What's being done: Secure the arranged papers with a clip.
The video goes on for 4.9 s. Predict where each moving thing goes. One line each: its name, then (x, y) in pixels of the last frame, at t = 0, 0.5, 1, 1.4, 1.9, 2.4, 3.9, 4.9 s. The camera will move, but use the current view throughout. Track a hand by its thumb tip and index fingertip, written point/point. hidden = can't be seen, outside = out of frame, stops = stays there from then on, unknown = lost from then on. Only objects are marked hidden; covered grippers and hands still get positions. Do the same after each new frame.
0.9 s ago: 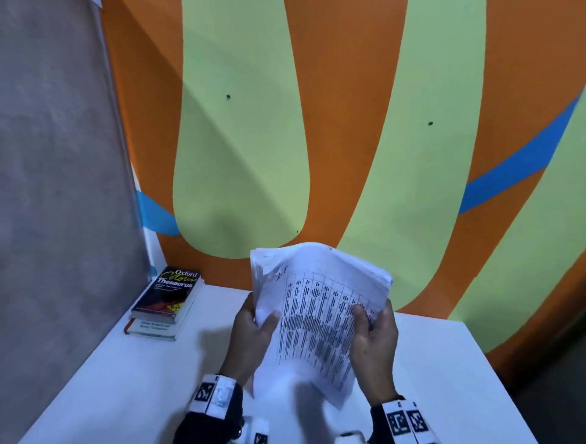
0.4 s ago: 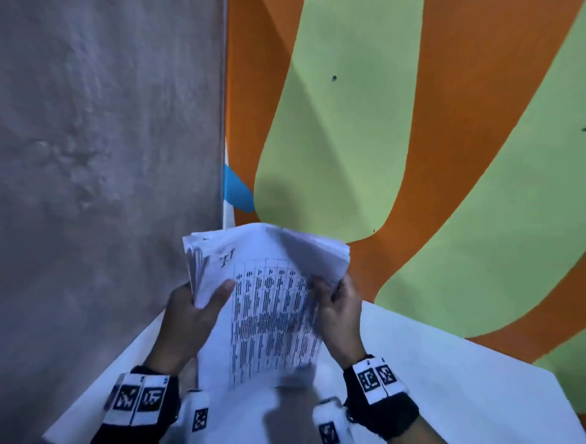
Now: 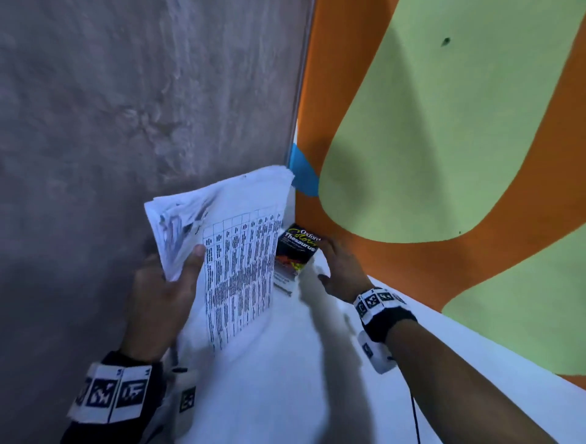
stack of printed papers: (233, 273) (227, 276) (272, 271) (409, 325) (479, 366) (501, 371) (489, 342) (476, 357)
black binder clip: hidden hidden (371, 256) (464, 237) (520, 262) (525, 279) (500, 249) (501, 273)
left hand: (205, 247)/(186, 288) (192, 253)/(189, 271) (251, 250)/(250, 252) (393, 281)/(381, 280) (458, 321)/(447, 303) (467, 318)/(470, 304) (453, 274)/(432, 304) (434, 354)/(426, 349)
right hand: (320, 278)/(318, 241) (305, 286)/(297, 276) (375, 271)/(389, 238) (524, 261)/(528, 221) outside outside (572, 305)/outside (513, 385)/(530, 390)

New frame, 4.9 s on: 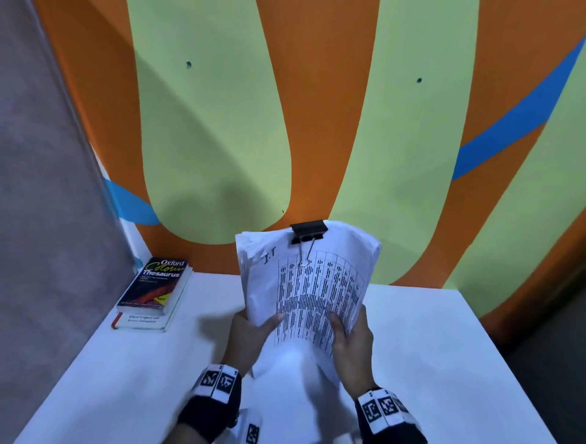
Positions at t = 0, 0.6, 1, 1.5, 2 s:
stack of printed papers: (306, 302) (302, 347) (304, 360) (302, 341) (302, 340)
black binder clip: (309, 232) (302, 279) (299, 293) (299, 282) (300, 280)
left hand: (283, 316)/(276, 316) (266, 334)/(255, 317) (252, 361)/(247, 345) (251, 353)/(254, 331) (255, 351)/(254, 330)
right hand: (331, 309)/(340, 307) (331, 346)/(344, 337) (350, 368)/(352, 351) (353, 357)/(341, 348) (354, 358)/(342, 360)

